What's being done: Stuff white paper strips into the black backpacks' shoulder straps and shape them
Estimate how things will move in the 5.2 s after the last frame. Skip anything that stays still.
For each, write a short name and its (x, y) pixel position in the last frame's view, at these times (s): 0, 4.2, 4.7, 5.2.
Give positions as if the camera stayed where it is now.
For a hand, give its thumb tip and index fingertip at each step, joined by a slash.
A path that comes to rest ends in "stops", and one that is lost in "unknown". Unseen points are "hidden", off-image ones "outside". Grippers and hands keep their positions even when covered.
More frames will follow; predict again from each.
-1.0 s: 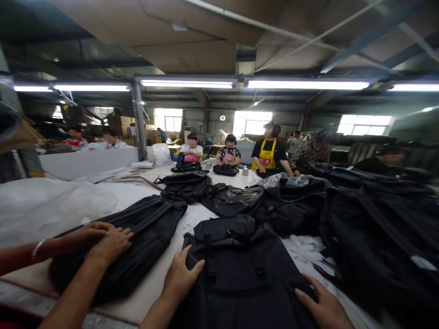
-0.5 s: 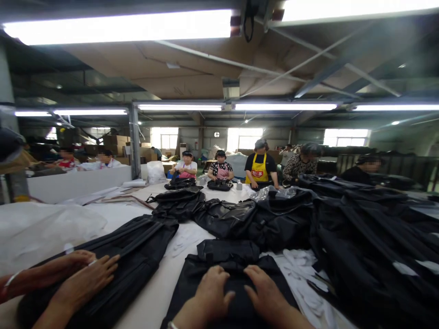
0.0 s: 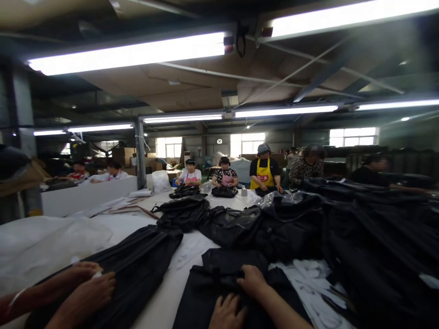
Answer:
black backpack with buckled flap: (233, 294) (253, 325) (249, 328) (238, 310)
left hand: (248, 327)/(250, 312) (242, 275)/(246, 283) (240, 279)/(239, 284) unknown
right hand: (241, 281)/(241, 272) (228, 325)/outside outside (258, 255)/(256, 258)

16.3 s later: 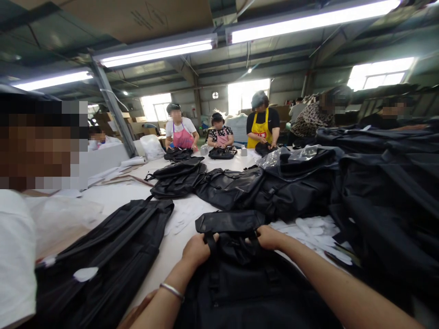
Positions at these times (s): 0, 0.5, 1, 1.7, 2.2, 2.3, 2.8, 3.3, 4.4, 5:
black backpack with buckled flap: (240, 277) (239, 276) (238, 273) (240, 270) (239, 268) (239, 267) (239, 265) stops
left hand: (216, 236)/(211, 243) (213, 234)/(213, 240) (217, 232)/(215, 229) (247, 245)/(246, 235) (241, 235)/(242, 233) (240, 233)/(241, 235) (239, 235)/(237, 240) (237, 237)/(235, 241) (239, 234)/(236, 238) (228, 240)/(233, 223)
right hand: (248, 241)/(253, 243) (255, 230)/(257, 239) (253, 229)/(252, 234) (252, 240)/(249, 236) (251, 230)/(251, 230) (254, 227)/(256, 232) (249, 218)/(249, 218) (250, 216)/(250, 218) (257, 233)/(255, 235) (260, 231)/(253, 226)

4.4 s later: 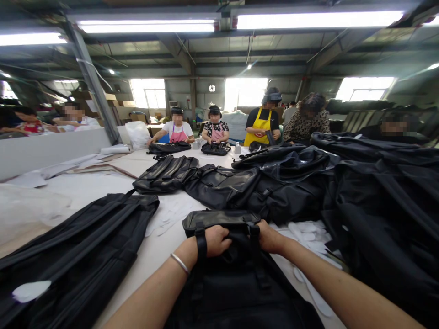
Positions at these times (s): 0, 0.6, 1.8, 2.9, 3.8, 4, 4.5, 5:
black backpack with buckled flap: (228, 276) (229, 275) (228, 286) (226, 290) (228, 290) (228, 287) (228, 284) (228, 295)
left hand: (231, 242)/(228, 246) (219, 249)/(226, 229) (200, 238)/(199, 237) (181, 274)/(179, 276) (184, 257)/(181, 250) (189, 247)/(189, 244) (185, 240)/(193, 218) (186, 265)/(203, 255)
right hand: (251, 241)/(249, 243) (254, 238)/(247, 231) (246, 234)/(241, 234) (256, 247)/(262, 252) (257, 238)/(258, 248) (254, 229)/(251, 237) (254, 235)/(248, 220) (267, 259)/(247, 246)

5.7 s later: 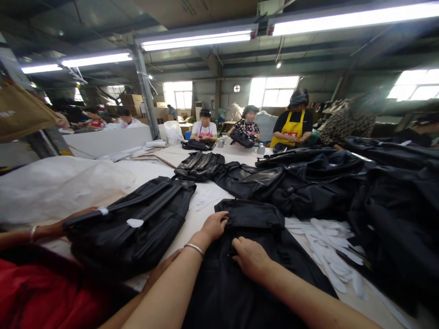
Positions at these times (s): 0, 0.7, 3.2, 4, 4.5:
black backpack with buckled flap: (255, 265) (253, 260) (265, 278) (260, 263) (258, 261)
left hand: (226, 221)/(230, 214) (228, 210)/(220, 207) (224, 207)/(215, 206) (268, 225)/(278, 220) (265, 222)/(268, 221)
right hand: (237, 257)/(235, 250) (227, 267)/(225, 270) outside (281, 247)/(282, 249) (282, 262)/(283, 264)

